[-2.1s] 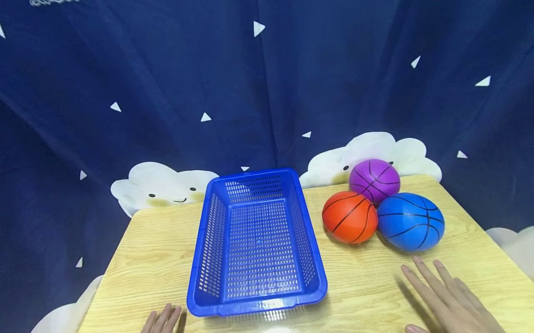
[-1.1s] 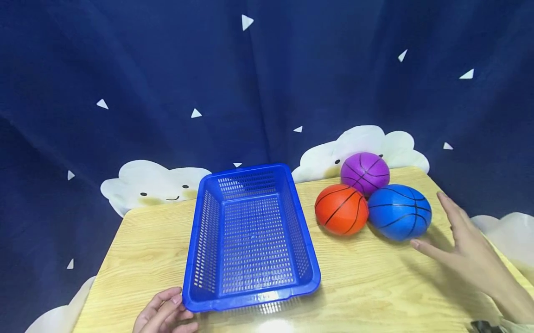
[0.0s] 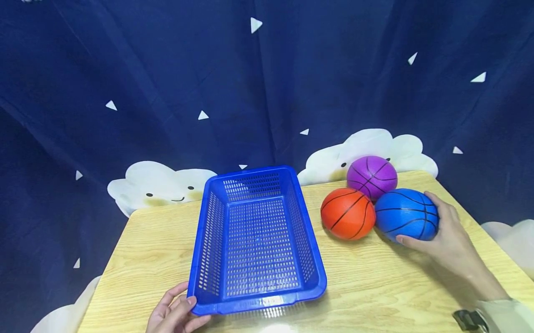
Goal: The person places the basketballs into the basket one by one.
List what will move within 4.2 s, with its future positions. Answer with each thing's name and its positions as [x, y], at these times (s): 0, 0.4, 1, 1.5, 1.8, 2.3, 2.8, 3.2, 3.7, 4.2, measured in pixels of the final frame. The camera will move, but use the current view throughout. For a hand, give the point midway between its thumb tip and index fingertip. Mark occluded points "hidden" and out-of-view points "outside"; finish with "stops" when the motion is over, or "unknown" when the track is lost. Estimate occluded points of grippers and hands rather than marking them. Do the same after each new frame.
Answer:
blue basketball: [406, 216] [414, 218] [419, 215] [427, 213] [433, 209] [432, 204] [424, 199] [417, 197] [406, 195] [392, 195]
right hand: [416, 214] [425, 214] [430, 212] [438, 210] [445, 206] [445, 201] [438, 198] [431, 197] [417, 196] [405, 197]

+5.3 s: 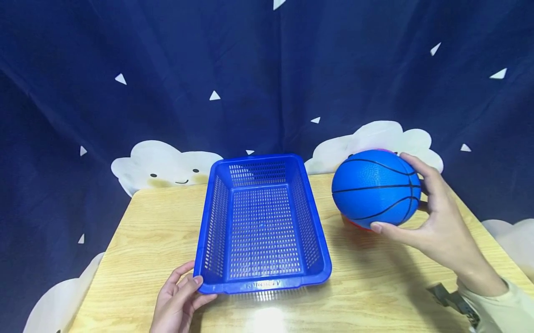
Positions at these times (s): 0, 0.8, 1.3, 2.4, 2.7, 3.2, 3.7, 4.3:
blue basketball: [376, 189] [361, 193] [353, 194] [332, 193] [327, 192] [320, 193] [314, 193] [302, 197]
right hand: [390, 191] [374, 195] [365, 196] [344, 196] [340, 196] [332, 196] [325, 196] [311, 199]

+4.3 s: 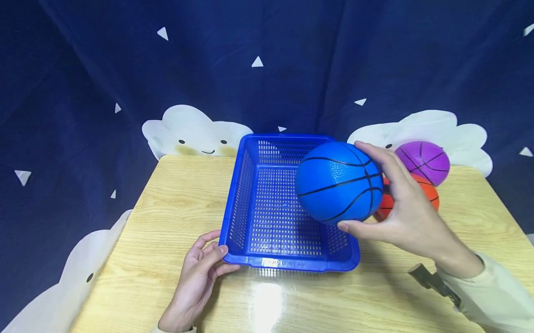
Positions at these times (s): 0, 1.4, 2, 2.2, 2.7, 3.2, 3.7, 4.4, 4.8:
blue basketball: [340, 183] [312, 190] [296, 198] [288, 201] [280, 208] [276, 209] [271, 212] [269, 218] [270, 221]
right hand: [350, 186] [321, 192] [302, 198] [294, 202] [285, 206] [279, 207] [274, 210] [270, 215] [269, 220]

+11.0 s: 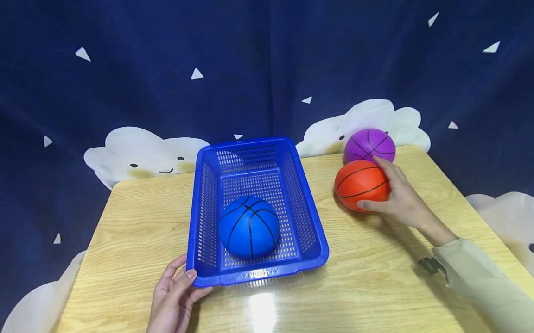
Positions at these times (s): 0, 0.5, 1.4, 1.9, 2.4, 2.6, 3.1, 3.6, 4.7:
orange basketball: [362, 186] [363, 186] [362, 170] [356, 161] [347, 155] [341, 152] [323, 146] [308, 146] [276, 147]
right hand: [369, 180] [367, 181] [369, 166] [363, 157] [353, 151] [347, 149] [329, 142] [313, 142] [281, 141]

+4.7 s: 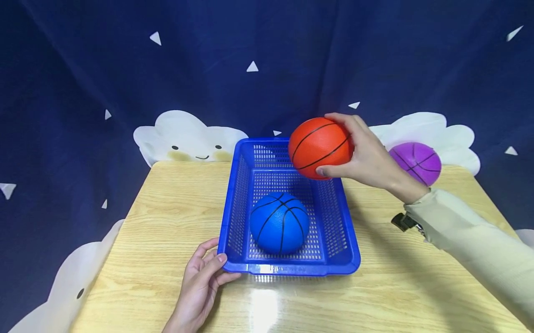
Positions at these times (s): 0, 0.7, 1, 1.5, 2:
orange basketball: [320, 148] [300, 147] [291, 148] [280, 151] [270, 154]
right hand: [324, 142] [304, 142] [295, 143] [282, 144] [270, 148]

